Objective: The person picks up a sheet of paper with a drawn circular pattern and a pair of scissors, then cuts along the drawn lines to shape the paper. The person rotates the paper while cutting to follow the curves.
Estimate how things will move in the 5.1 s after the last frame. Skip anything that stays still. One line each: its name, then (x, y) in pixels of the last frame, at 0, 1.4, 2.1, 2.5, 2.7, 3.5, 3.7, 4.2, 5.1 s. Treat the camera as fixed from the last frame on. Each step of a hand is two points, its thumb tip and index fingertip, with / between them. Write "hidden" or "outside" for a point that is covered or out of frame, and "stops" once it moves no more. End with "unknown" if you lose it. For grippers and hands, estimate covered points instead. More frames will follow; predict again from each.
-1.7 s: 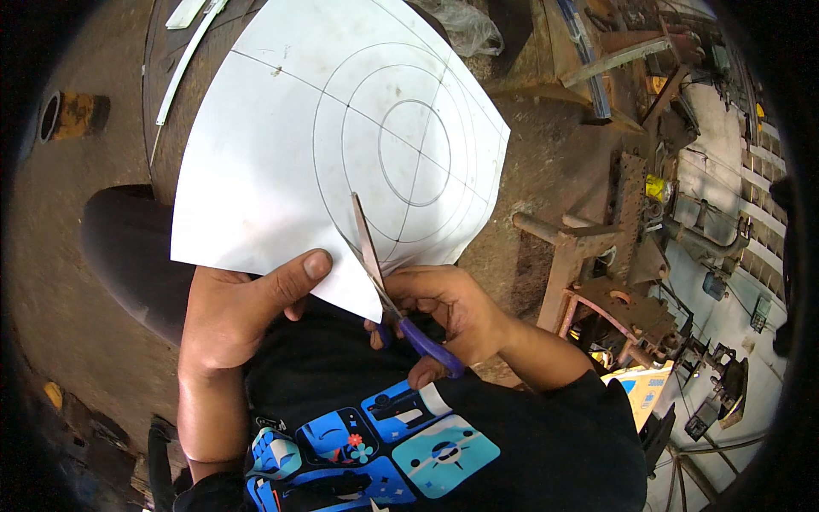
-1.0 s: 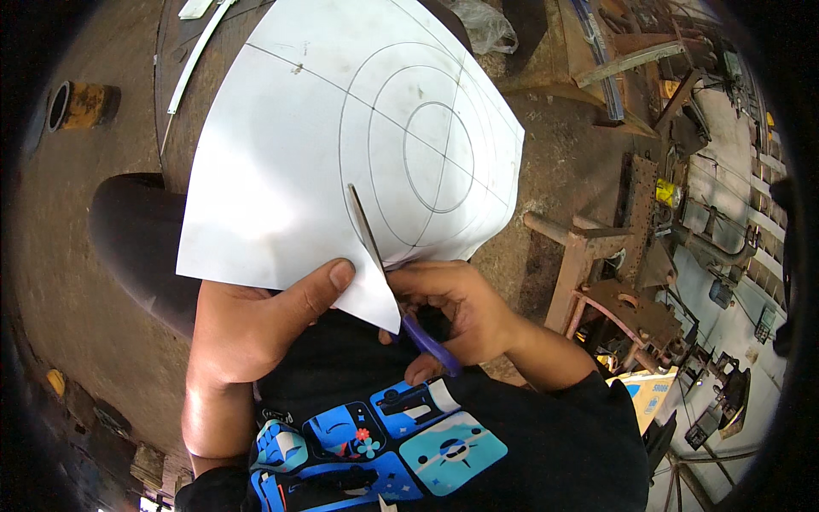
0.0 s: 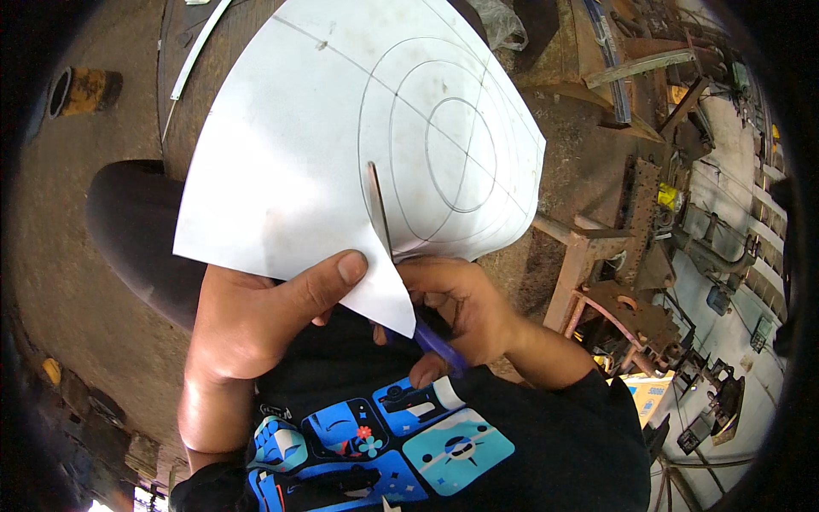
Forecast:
white paper sheet with drawn circles: (353, 143) (345, 163) (334, 161) (336, 166) (336, 166) (347, 158) (348, 157) (341, 156) (339, 162)
purple-handled scissors: (394, 266) (379, 286) (383, 291) (383, 290) (384, 290) (380, 284) (380, 285) (381, 280) (386, 272)
left hand: (356, 259)/(336, 234) (306, 220)/(282, 173) (307, 217)/(278, 167) (311, 226)/(269, 173) (314, 231)/(276, 183) (308, 221)/(288, 180) (308, 224)/(285, 181) (312, 223)/(279, 178) (317, 231)/(280, 176)
right hand: (409, 385)/(367, 287) (384, 393)/(355, 292) (392, 391)/(358, 293) (390, 392)/(358, 298) (390, 392)/(358, 295) (388, 395)/(353, 295) (389, 395)/(353, 293) (390, 392)/(355, 297) (391, 387)/(356, 295)

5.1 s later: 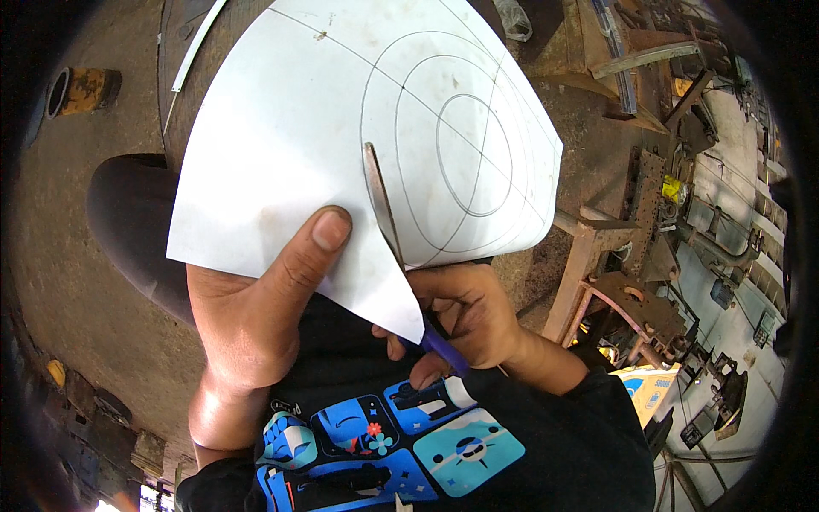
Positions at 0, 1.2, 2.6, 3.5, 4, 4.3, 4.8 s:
white paper sheet with drawn circles: (356, 143) (353, 142) (365, 134) (366, 130) (376, 131) (385, 127) (387, 132)
purple-handled scissors: (401, 261) (404, 253) (395, 242) (394, 239) (393, 241) (397, 232) (399, 235)
left hand: (334, 216)/(291, 159) (346, 226)/(292, 159) (342, 224)/(301, 167) (349, 226)/(308, 170) (244, 208)/(255, 166) (278, 197)/(269, 197) (279, 210)/(273, 216)
right hand: (407, 380)/(370, 285) (406, 372)/(375, 290) (408, 381)/(377, 306) (407, 379)/(378, 308) (406, 378)/(375, 305) stops

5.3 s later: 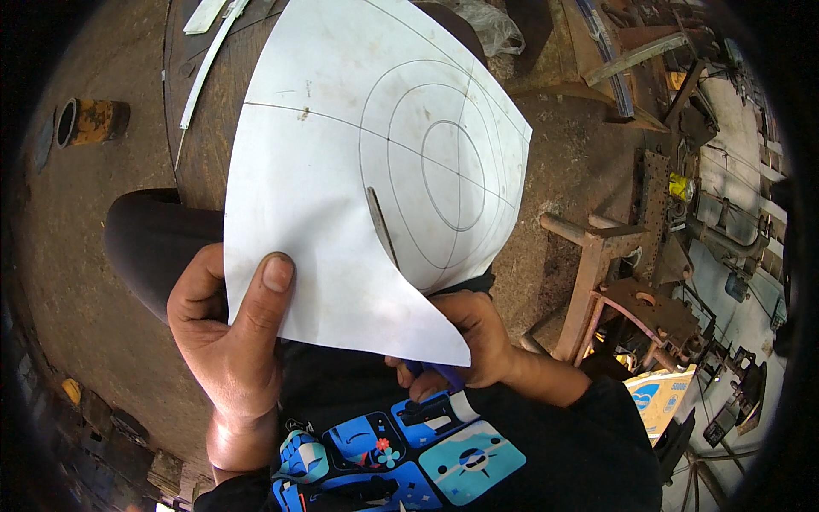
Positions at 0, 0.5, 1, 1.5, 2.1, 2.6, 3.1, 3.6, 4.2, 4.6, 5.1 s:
white paper sheet with drawn circles: (366, 173) (366, 176) (365, 178) (367, 180) (365, 180) (371, 180) (374, 182) (388, 188) (388, 188) (374, 185) (372, 194)
left hand: (275, 256)/(271, 259) (281, 264)/(275, 270) (283, 266)/(273, 274) (286, 273)/(276, 282) (287, 275)/(277, 282) (297, 284)/(288, 296) (302, 291)/(293, 303) (280, 251)/(295, 207) (329, 219)/(319, 189) (317, 218)/(304, 195) (323, 234)/(307, 206)
right hand: (411, 400)/(379, 326) (409, 397)/(378, 328) (409, 400)/(380, 323) (412, 401)/(380, 329) (408, 396)/(377, 324) (407, 396)/(378, 331) (410, 401)/(387, 336) (415, 389)/(396, 344) (435, 367)/(404, 315) (426, 369)/(395, 325) (424, 369)/(400, 336)

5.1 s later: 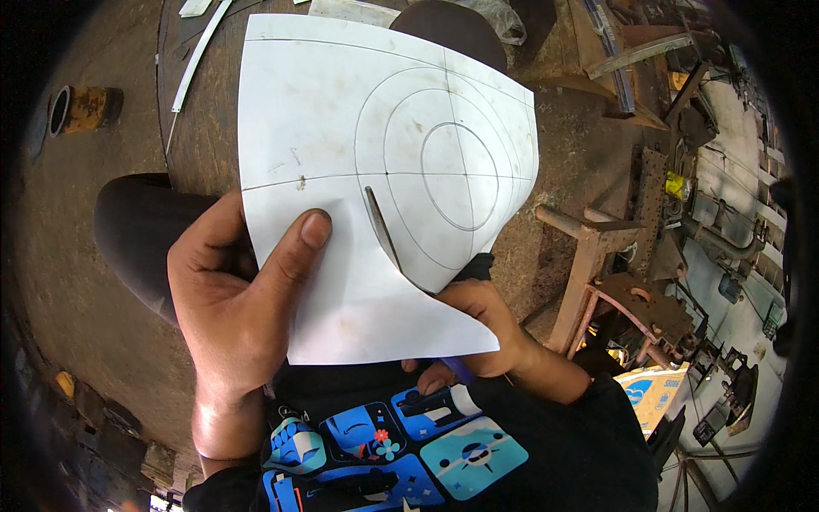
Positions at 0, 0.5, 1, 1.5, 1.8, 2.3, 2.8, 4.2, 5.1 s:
white paper sheet with drawn circles: (374, 177) (371, 178) (371, 179) (370, 178) (369, 178) (367, 178) (370, 180) (375, 194) (375, 195)
left hand: (319, 218)/(303, 188) (317, 225)/(304, 192) (321, 223)/(306, 194) (322, 224)/(309, 194) (319, 220)/(307, 188) (321, 227)/(307, 192) (323, 232)/(310, 200) (340, 256)/(329, 220) (347, 274)/(333, 234)
right hand: (421, 362)/(397, 327) (426, 362)/(399, 330) (426, 363)/(402, 333) (427, 362)/(403, 326) (427, 361)/(403, 325) (425, 366)/(395, 326) (420, 370)/(396, 325) (416, 387)/(403, 343) (413, 390)/(400, 337)

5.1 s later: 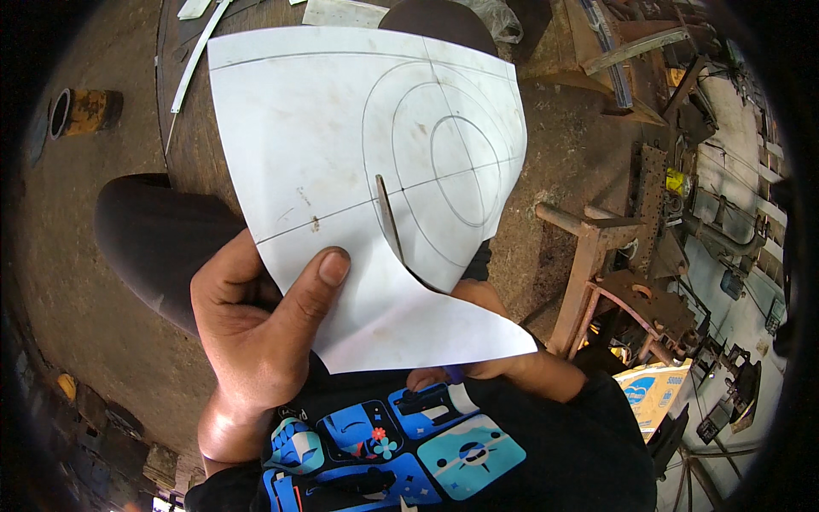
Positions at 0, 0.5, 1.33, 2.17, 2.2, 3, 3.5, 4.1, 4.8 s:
white paper sheet with drawn circles: (366, 182) (355, 166) (360, 168) (352, 168) (352, 168) (350, 173) stops
left hand: (338, 259)/(325, 222) (331, 245)/(323, 217) (313, 197)/(315, 191) (324, 197)/(321, 192) (325, 197)/(321, 192) (325, 201)/(321, 195) (324, 209)/(319, 199) (330, 218)/(324, 208) (335, 228)/(332, 216)
right hand: (409, 383)/(396, 330) (415, 381)/(388, 298) (411, 383)/(377, 303) (416, 391)/(383, 306) stops

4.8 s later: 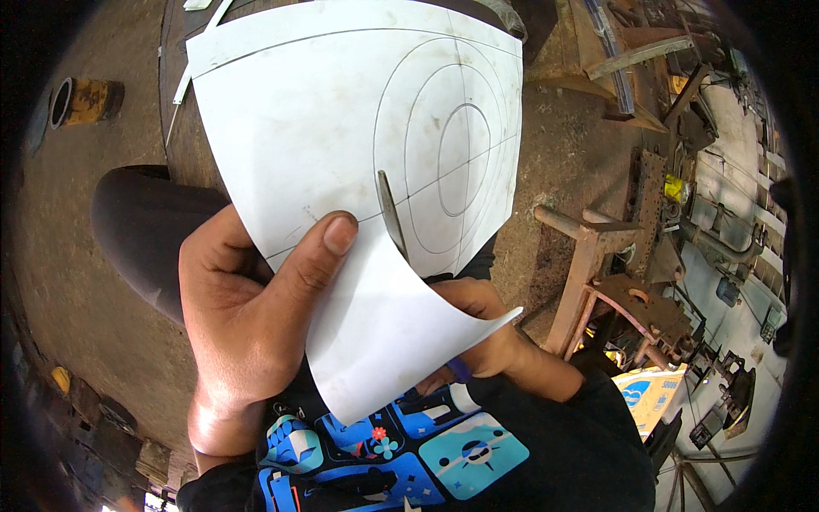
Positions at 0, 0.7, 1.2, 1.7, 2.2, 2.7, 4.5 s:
left hand: (341, 222)/(338, 210) (349, 235)/(344, 220) (353, 238)/(348, 223) (355, 241)/(350, 226) unknown

